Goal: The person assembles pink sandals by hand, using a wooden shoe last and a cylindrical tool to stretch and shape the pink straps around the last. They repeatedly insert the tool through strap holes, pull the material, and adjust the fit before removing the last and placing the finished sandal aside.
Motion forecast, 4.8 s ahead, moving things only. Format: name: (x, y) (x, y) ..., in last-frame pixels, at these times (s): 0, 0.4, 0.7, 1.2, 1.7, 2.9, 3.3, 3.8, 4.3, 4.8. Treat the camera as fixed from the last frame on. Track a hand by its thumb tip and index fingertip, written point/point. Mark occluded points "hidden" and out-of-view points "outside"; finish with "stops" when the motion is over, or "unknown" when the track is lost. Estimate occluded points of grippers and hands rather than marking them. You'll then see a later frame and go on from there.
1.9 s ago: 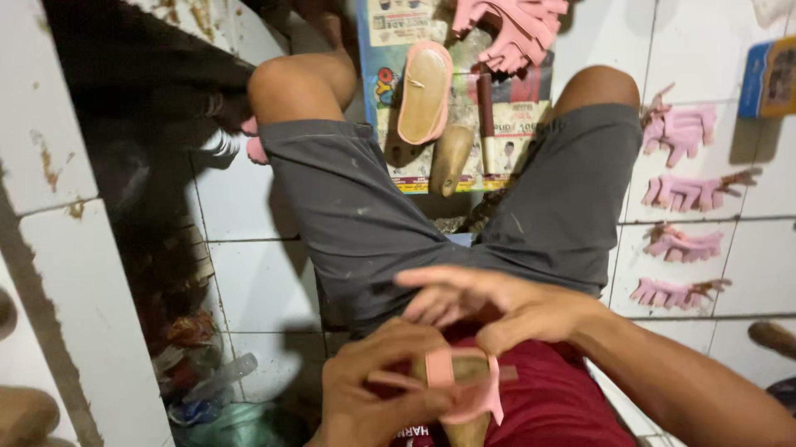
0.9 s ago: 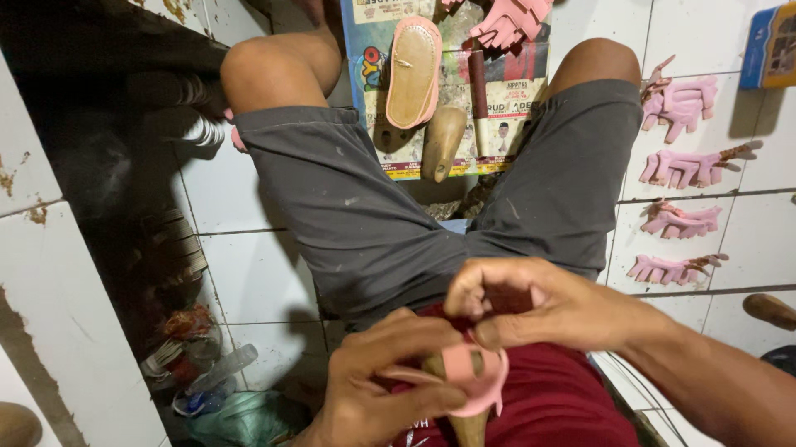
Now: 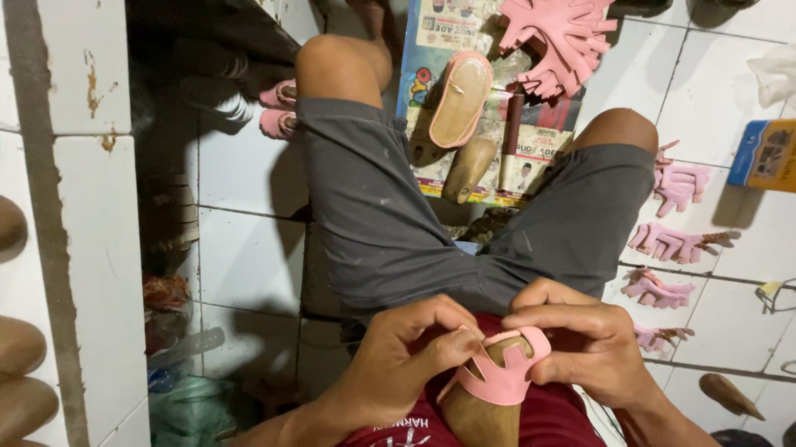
pink sandal on wooden last: (493, 382) (500, 397) (486, 377) (482, 396) (506, 410) (456, 273) (500, 305) (461, 303) (487, 303) (465, 298)
pink ruffled heel strap: (659, 338) (659, 338) (659, 338) (659, 338) (659, 338) (659, 338) (659, 338) (659, 338) (656, 341) (678, 371)
left hand: (467, 341)/(471, 346) (492, 364)/(561, 308) (479, 346)/(496, 328) (479, 353)/(480, 359) (495, 384)/(541, 335) (583, 311)/(563, 221) (577, 326)/(634, 319) (618, 300)/(652, 291) (665, 302)/(690, 294) (580, 337)/(599, 331)
right hand: (534, 381)/(511, 323) (546, 406)/(521, 331) (529, 379)/(529, 271) (518, 415)/(531, 291) (537, 444)/(560, 325) (662, 221)/(668, 207) (659, 259)/(659, 251) (715, 332)/(732, 342) (757, 352)/(748, 352) outside

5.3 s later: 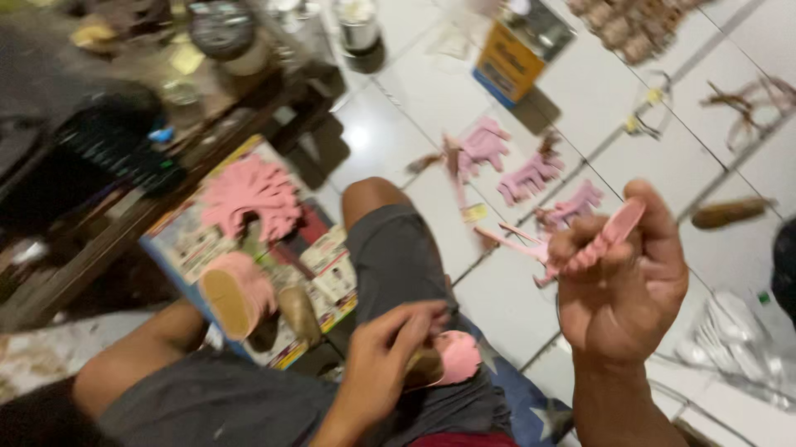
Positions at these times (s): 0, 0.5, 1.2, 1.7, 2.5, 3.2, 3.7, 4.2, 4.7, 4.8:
pink sandal on wooden last: (442, 360) (439, 349) (439, 349) (439, 349) (439, 349) (467, 326) (214, 326) (207, 340) (196, 362) (203, 360)
pink ruffled heel strap: (585, 248) (672, 234) (343, 317) (306, 329) (310, 335) (419, 192) (326, 280) (278, 300) (279, 316) (281, 316)
pink heel strap piece: (526, 283) (311, 421) stops
pink heel strap piece: (455, 180) (456, 249) hidden hidden (420, 285) stops
left hand: (427, 319)/(438, 305) (466, 258)/(460, 267) (192, 383)/(221, 377) (189, 414)/(183, 378) (215, 400)/(205, 371) (431, 358)/(434, 338) (141, 372)/(162, 335) (139, 420)/(132, 362) outside/(114, 395) (157, 439)/(130, 387)
right hand: (619, 251)/(627, 202) (713, 281)/(717, 252) (322, 387)/(296, 363) (249, 399)/(221, 352) (232, 402)/(213, 362) (376, 253)/(370, 249) (277, 371)/(264, 354) (188, 422)/(145, 388) (189, 430)/(136, 412) (197, 427)/(146, 406)

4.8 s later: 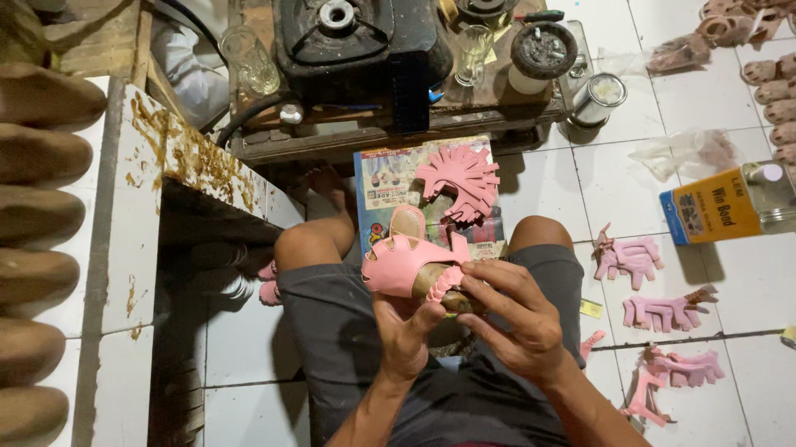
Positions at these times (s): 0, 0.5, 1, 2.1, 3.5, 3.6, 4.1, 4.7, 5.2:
pink sandal on wooden last: (417, 273) (419, 284) (424, 284) (415, 313) (443, 246) (449, 243) (451, 244) (347, 304) (349, 306)
pink ruffled heel strap: (448, 281) (452, 290) (447, 281) (443, 314) (459, 269) (463, 269) (455, 275) (346, 316) (349, 317)
left hand: (439, 306)/(415, 257) (443, 318)/(423, 271) (437, 294)/(428, 267) (429, 341)/(420, 301) (450, 280)/(440, 275) (451, 284)/(441, 277) (440, 293)/(421, 285) (347, 309)/(339, 302) (347, 306)/(338, 298)
right hand: (461, 318)/(467, 279) (466, 332)/(478, 285) (460, 315)/(468, 272) (456, 351)/(461, 310) (488, 266)/(475, 262) (489, 266)/(479, 261) (470, 283)/(461, 271) (346, 299)/(344, 287) (350, 286)/(348, 283)

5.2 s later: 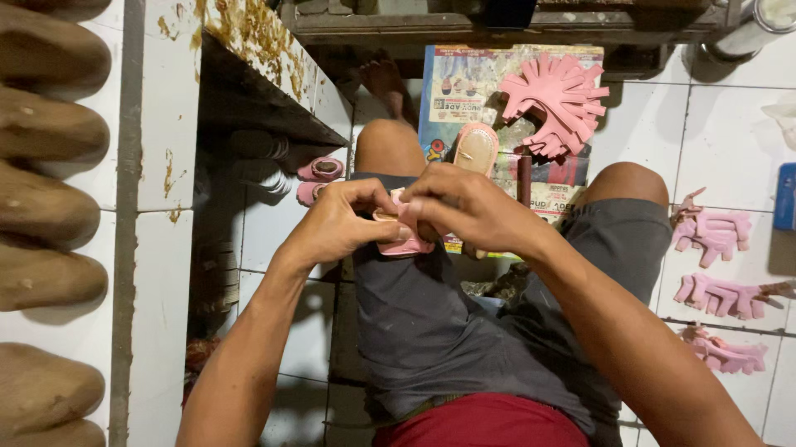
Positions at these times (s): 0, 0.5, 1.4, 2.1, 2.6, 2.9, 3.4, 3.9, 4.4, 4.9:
pink sandal on wooden last: (403, 231) (409, 226) (424, 257) (461, 212) (466, 215) (471, 237) (465, 232) (421, 236) (415, 240) (428, 243)
pink ruffled heel strap: (403, 245) (409, 226) (419, 271) (455, 232) (462, 231) (469, 258) (435, 255) (409, 247) (408, 251) (416, 256)
left hand: (402, 231)/(392, 219) (407, 248)/(397, 233) (413, 284)/(393, 275) (403, 256)/(440, 253) (422, 246)/(467, 235) (434, 255)/(471, 246) (445, 276)/(419, 265) (407, 259)/(384, 254) (408, 262)/(385, 254) (415, 259)/(398, 252)
right hand: (413, 210)/(409, 206) (407, 232)/(410, 196) (423, 248)/(411, 223) (448, 172)/(439, 182) (447, 170)/(444, 190) (456, 202)/(464, 202) (483, 240)/(467, 183) (411, 217)/(407, 206) (425, 238)/(407, 222) (414, 229)/(398, 194)

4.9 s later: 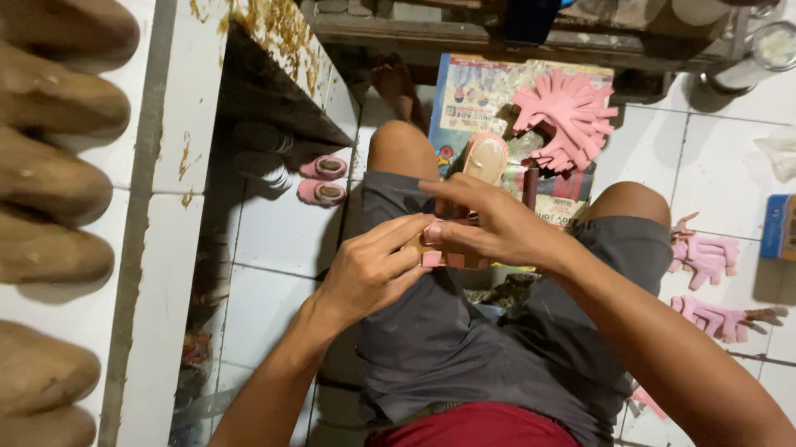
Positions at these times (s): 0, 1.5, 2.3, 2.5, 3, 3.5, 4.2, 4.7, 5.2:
pink sandal on wooden last: (445, 246) (485, 227) (492, 220) (490, 222) (500, 228) (461, 212) (486, 228) (531, 240) (501, 309)
pink ruffled heel strap: (432, 258) (479, 260) (489, 253) (487, 254) (498, 260) (461, 231) (488, 230) (532, 278) (504, 341)
left hand: (430, 261)/(413, 252) (474, 260)/(466, 206) (455, 240)/(473, 199) (455, 238)/(475, 199) (460, 239)/(476, 207) (435, 179)/(468, 159) (462, 190)/(495, 203) (497, 247)/(487, 198) (486, 280)/(504, 269)
right hand: (432, 230)/(418, 195) (494, 259)/(506, 192) (527, 229)/(510, 183) (540, 228)/(512, 188) (550, 228)/(519, 189) (562, 245)/(550, 207) (535, 259)/(525, 240) (523, 270)/(538, 206) (532, 297)/(507, 258)

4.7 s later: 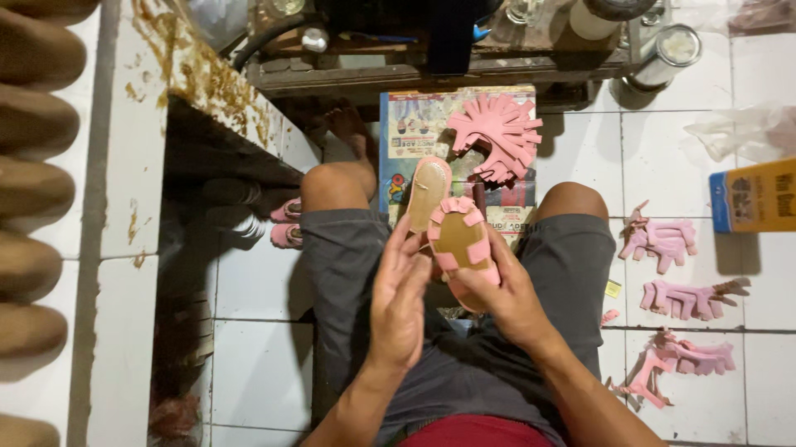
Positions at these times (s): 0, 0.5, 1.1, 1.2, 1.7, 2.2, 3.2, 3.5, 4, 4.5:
pink sandal on wooden last: (463, 248) (453, 317) (454, 338) (455, 339) (449, 342) (452, 344) (459, 259) (488, 277) (458, 298) (431, 271)
pink ruffled heel strap: (470, 283) (460, 347) (456, 367) (457, 368) (453, 369) (456, 371) (471, 247) (489, 271) (457, 316) (437, 288)
left hand: (428, 259)/(417, 217) (432, 292)/(451, 279) (442, 310)/(458, 306) (444, 312)/(458, 306) (439, 314)/(453, 315) (455, 332)/(460, 323) (463, 291)/(428, 234) (481, 308)/(470, 258) (432, 262)/(466, 258) (408, 262)/(432, 231)
right hand: (459, 276)/(466, 217) (477, 301)/(456, 269) (471, 326)/(454, 291) (477, 320)/(461, 287) (461, 318)/(448, 303) (465, 332)/(461, 317) (495, 269)/(465, 266) (495, 253)/(465, 249) (470, 261)/(461, 234) (474, 297)/(472, 275)

